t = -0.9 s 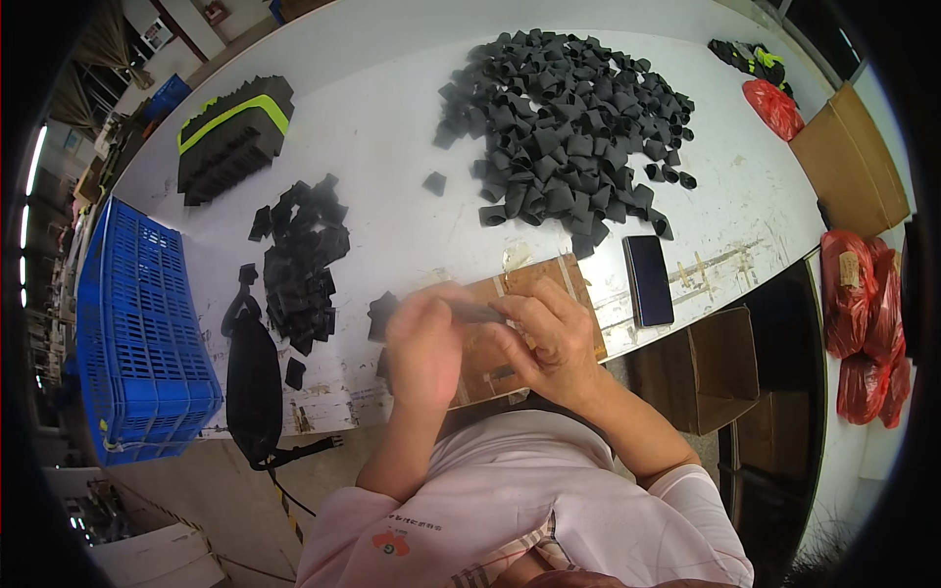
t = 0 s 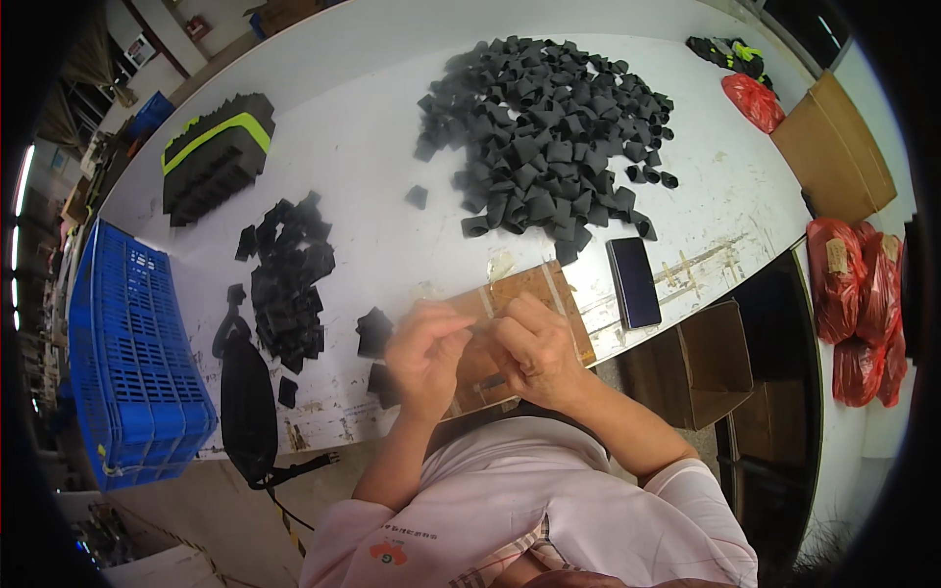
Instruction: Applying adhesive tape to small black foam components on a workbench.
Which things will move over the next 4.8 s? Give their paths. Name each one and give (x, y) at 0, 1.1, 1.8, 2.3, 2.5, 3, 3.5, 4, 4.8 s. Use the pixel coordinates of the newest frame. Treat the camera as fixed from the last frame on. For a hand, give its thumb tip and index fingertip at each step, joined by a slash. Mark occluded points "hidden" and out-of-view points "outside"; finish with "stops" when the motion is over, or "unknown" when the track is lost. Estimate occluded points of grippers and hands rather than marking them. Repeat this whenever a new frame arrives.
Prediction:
small black foam piece: hidden (530, 235) (487, 315) (491, 324) (488, 325) (482, 330) (473, 321) (482, 321) (479, 327)
left hand: (471, 328)/(466, 325) (438, 322)/(439, 312) (436, 328)/(434, 308) (477, 325)/(485, 309) (476, 324)/(481, 309) (470, 325)/(474, 318) (463, 316)/(465, 311) (471, 318)/(476, 304) (468, 322)/(471, 313)
right hand: (495, 346)/(494, 335) (548, 240)/(545, 227) (508, 321)/(506, 305) (503, 340)/(501, 320) (505, 333)/(497, 321) (494, 344)/(490, 327) (488, 336)/(486, 321) (498, 335)/(493, 310) (495, 331)/(485, 321)

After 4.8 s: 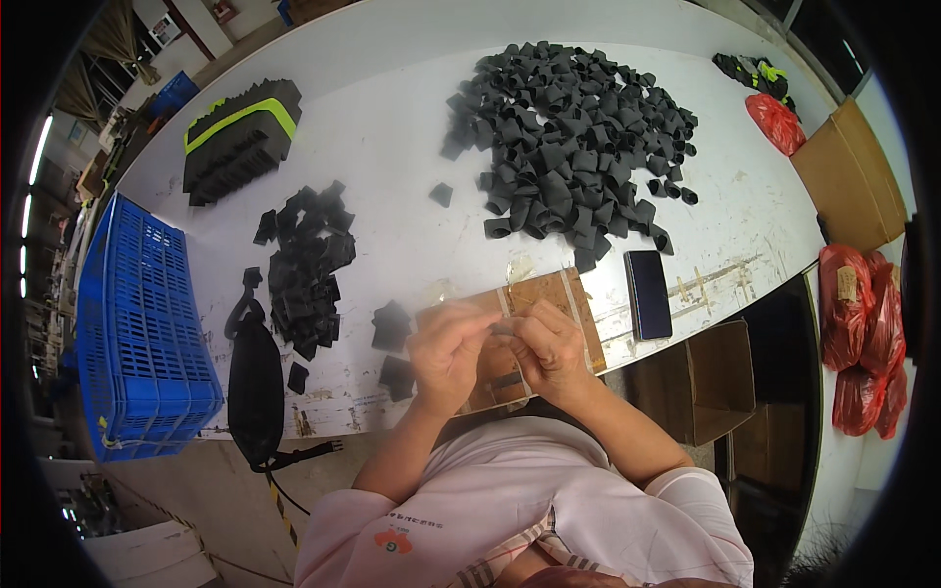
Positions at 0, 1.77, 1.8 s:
small black foam piece: (498, 329) (570, 281) (573, 277)
left hand: (488, 324)/(492, 316) (537, 202)/(536, 192) (536, 203)/(535, 194)
right hand: (513, 334)/(505, 324) (573, 295)/(575, 294) (578, 289)/(579, 288)

